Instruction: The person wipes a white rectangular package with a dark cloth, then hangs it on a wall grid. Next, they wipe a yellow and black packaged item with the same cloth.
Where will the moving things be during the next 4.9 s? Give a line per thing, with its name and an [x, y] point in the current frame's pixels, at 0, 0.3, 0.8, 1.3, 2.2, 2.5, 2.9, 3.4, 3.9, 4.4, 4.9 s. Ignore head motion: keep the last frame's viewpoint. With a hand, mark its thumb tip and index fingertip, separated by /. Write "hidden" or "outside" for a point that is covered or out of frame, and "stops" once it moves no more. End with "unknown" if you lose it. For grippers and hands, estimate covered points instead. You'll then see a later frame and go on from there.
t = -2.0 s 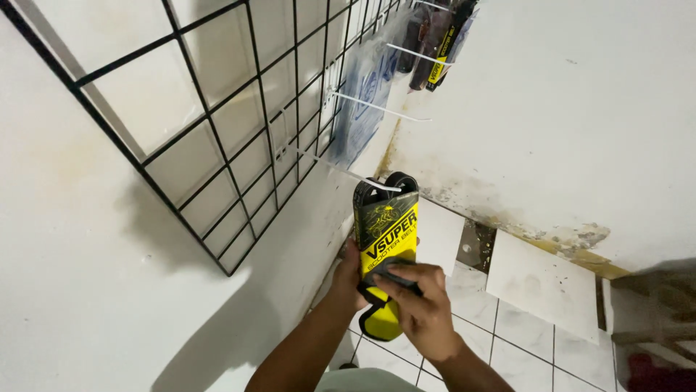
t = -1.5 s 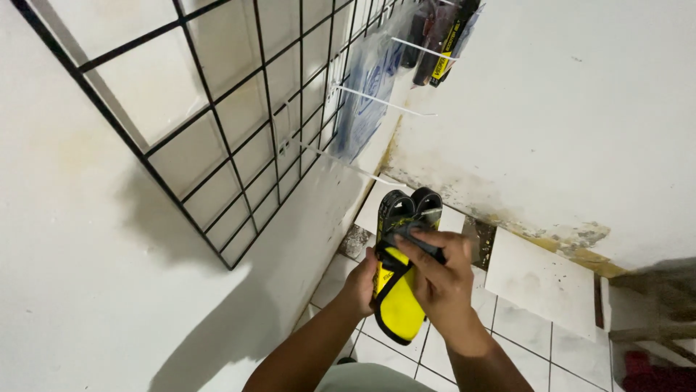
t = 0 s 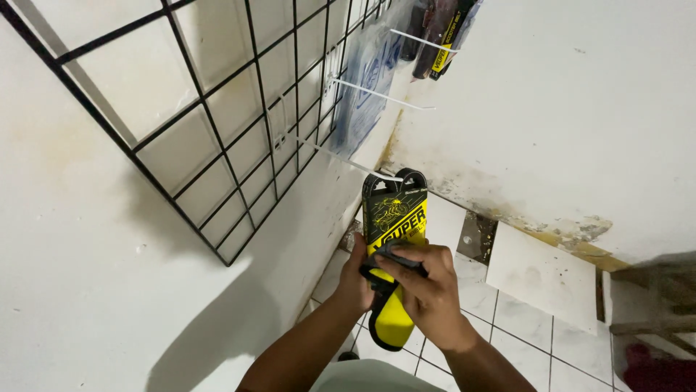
yellow and black packaged scooter belt: [396, 224] [387, 224] [392, 228] [381, 228] [381, 232] [398, 256] [391, 257] [397, 262] [402, 276] [398, 279] [417, 240]
dark grey and yellow cloth: [393, 302] [387, 308] [404, 302] [408, 296] [408, 302] [432, 282] [426, 293] [431, 286] [434, 285] [424, 287] [399, 289]
left hand: [358, 235]/[393, 239] [347, 233]/[394, 219] [352, 239]/[384, 233] [341, 228]/[386, 212] [341, 232]/[388, 217] [358, 251]/[386, 254] [352, 250]/[383, 252] [365, 258]/[386, 258] [374, 273]/[400, 273] [378, 272]/[402, 271] [371, 243]/[398, 259]
right hand: [399, 278]/[380, 261] [384, 288]/[369, 275] [408, 276]/[392, 262] [411, 278]/[400, 267] [412, 284]/[401, 276] [443, 256]/[432, 248] [436, 267]/[423, 255] [437, 252]/[428, 243] [437, 261]/[422, 248] [421, 272]/[409, 255] [400, 282]/[386, 269]

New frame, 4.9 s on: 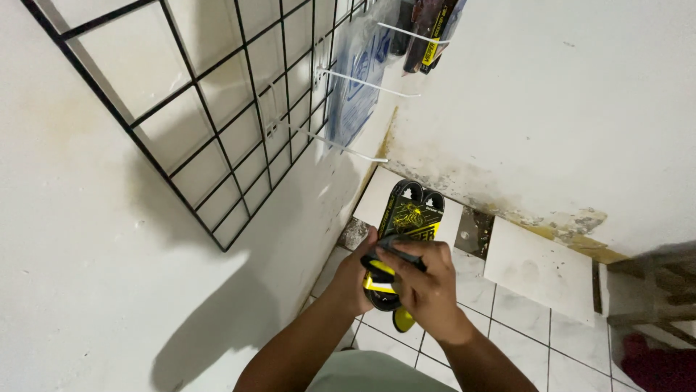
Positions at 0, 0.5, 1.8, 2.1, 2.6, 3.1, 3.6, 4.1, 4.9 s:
yellow and black packaged scooter belt: [411, 226] [395, 229] [379, 242] [391, 254] [397, 218] [391, 185] [389, 178] [398, 210] [380, 186]
dark grey and yellow cloth: [394, 272] [411, 302] [403, 312] [416, 246] [415, 247] [400, 266] [401, 251] [413, 239] [388, 273]
left hand: [366, 231]/[393, 245] [361, 215]/[387, 227] [371, 251]/[364, 209] [386, 252]/[380, 212] [389, 211]/[373, 175] [383, 180]/[367, 146] [380, 179]/[371, 156] [387, 197]/[373, 169] [363, 180]/[356, 149]
right hand: [395, 267]/[380, 253] [407, 297]/[388, 285] [410, 289]/[395, 280] [427, 240]/[412, 219] [433, 217]/[419, 204] [421, 233]/[403, 220] [420, 223]/[403, 209] [425, 209]/[410, 193] [403, 247]/[393, 234]

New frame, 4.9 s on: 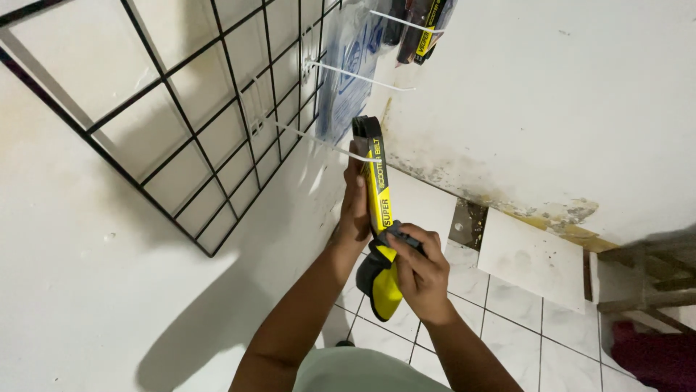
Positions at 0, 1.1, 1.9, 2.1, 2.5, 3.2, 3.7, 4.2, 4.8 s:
yellow and black packaged scooter belt: [374, 183] [402, 181] [399, 185] [389, 212] [380, 188] [379, 213] [379, 220] [370, 200] [372, 201]
dark grey and yellow cloth: [383, 274] [409, 255] [393, 258] [413, 238] [381, 275] [397, 254] [400, 251] [380, 290] [393, 269]
left hand: [356, 177]/[349, 144] [371, 198]/[391, 194] [372, 202]/[375, 182] [372, 211]/[385, 183] [347, 195]/[359, 172] [351, 212]/[372, 197] [358, 217]/[382, 211] [340, 205]/[359, 180] [340, 190]/[373, 184]
right hand: [399, 247]/[387, 234] [406, 219]/[389, 202] [398, 214]/[384, 199] [418, 186]/[402, 174] [385, 234]/[365, 229] [395, 207]/[378, 196] [407, 205]/[388, 192] [385, 261]/[371, 243] [400, 229]/[384, 219]

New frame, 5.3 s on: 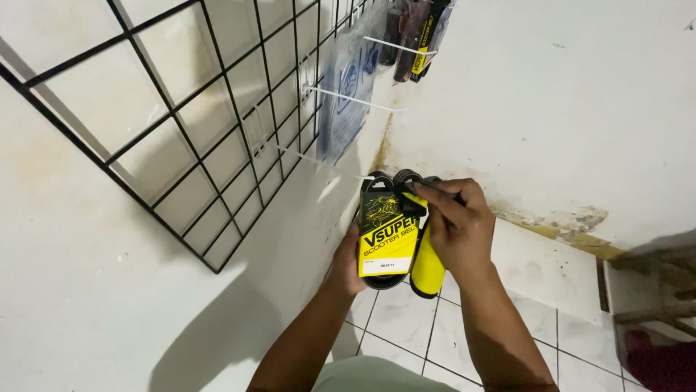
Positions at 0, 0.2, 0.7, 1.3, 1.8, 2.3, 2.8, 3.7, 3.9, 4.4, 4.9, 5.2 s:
yellow and black packaged scooter belt: [388, 231] [383, 226] [370, 208] [379, 213] [376, 216] [374, 212] [390, 234] [388, 234] [388, 233] [379, 210] [380, 230] [364, 213]
dark grey and yellow cloth: [428, 244] [417, 261] [404, 303] [394, 305] [391, 308] [400, 294] [423, 240] [417, 244] [417, 244] [391, 282] [397, 258] [378, 290]
left hand: [351, 222]/[377, 221] [347, 214]/[376, 215] [340, 207]/[374, 188] [350, 218]/[364, 195] [343, 221]/[366, 200] [346, 214]/[368, 194] [356, 231]/[376, 215] [361, 230]/[382, 213] [361, 230]/[378, 213] [347, 215]/[371, 206] [356, 225]/[380, 220] [329, 201]/[372, 196]
right hand: [430, 197]/[414, 189] [422, 214]/[406, 207] [406, 270]/[394, 254] [394, 278]/[376, 260] [389, 279]/[370, 264] [407, 263]/[390, 249] [436, 198]/[414, 189] [424, 204]/[406, 195] [418, 202]/[400, 192] [388, 242]/[368, 235] [388, 216]/[371, 208] [374, 261]/[353, 255]

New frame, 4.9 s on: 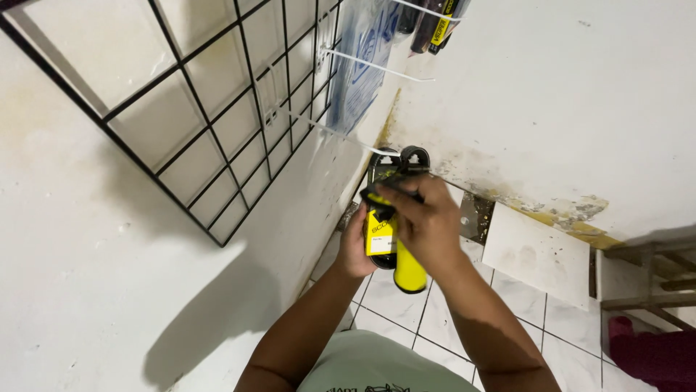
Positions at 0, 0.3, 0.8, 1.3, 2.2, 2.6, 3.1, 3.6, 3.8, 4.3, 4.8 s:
yellow and black packaged scooter belt: [386, 212] [373, 194] [373, 209] [402, 216] [388, 178] [408, 209] [386, 197] [408, 224] [410, 222] [393, 207] [407, 224]
dark grey and yellow cloth: [407, 242] [385, 274] [395, 284] [401, 286] [401, 282] [432, 231] [403, 298] [435, 248] [438, 248] [418, 303] [440, 232]
left hand: [361, 207]/[386, 202] [336, 181]/[381, 177] [356, 228]/[364, 209] [379, 216]/[394, 188] [371, 170]/[362, 142] [394, 202]/[387, 169] [368, 189]/[362, 166] [396, 217]/[388, 182] [394, 215]/[385, 182] [380, 206]/[368, 179] [394, 220]/[378, 187]
right hand: [397, 198]/[381, 189] [381, 244]/[360, 238] [412, 252]/[405, 239] [413, 267]/[402, 257] [414, 244]/[396, 233] [449, 190]/[429, 173] [412, 262]/[392, 253] [452, 208]/[430, 192] [453, 206]/[433, 191] [427, 266]/[409, 257] [457, 200]/[439, 186]

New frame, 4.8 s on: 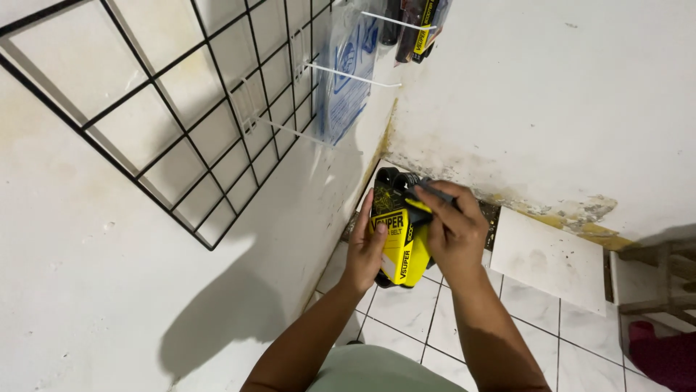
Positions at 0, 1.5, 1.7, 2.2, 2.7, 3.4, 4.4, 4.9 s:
yellow and black packaged scooter belt: [395, 229] [383, 217] [380, 222] [385, 219] [385, 213] [380, 203] [401, 234] [397, 253]
dark grey and yellow cloth: [420, 234] [386, 243] [394, 255] [397, 259] [399, 268] [422, 275] [457, 225] [460, 262]
left hand: [382, 225]/[367, 193] [386, 247]/[385, 215] [377, 246]/[374, 195] [378, 243]/[378, 197] [375, 231]/[381, 193] [365, 206]/[384, 187] [391, 245]/[395, 211] [384, 262]/[395, 215]
right hand: [437, 203]/[417, 189] [389, 230]/[378, 214] [407, 220]/[393, 208] [401, 220]/[393, 212] [409, 221]/[399, 208] [424, 216]/[421, 203] [482, 177]/[480, 164] [452, 214]/[432, 222]

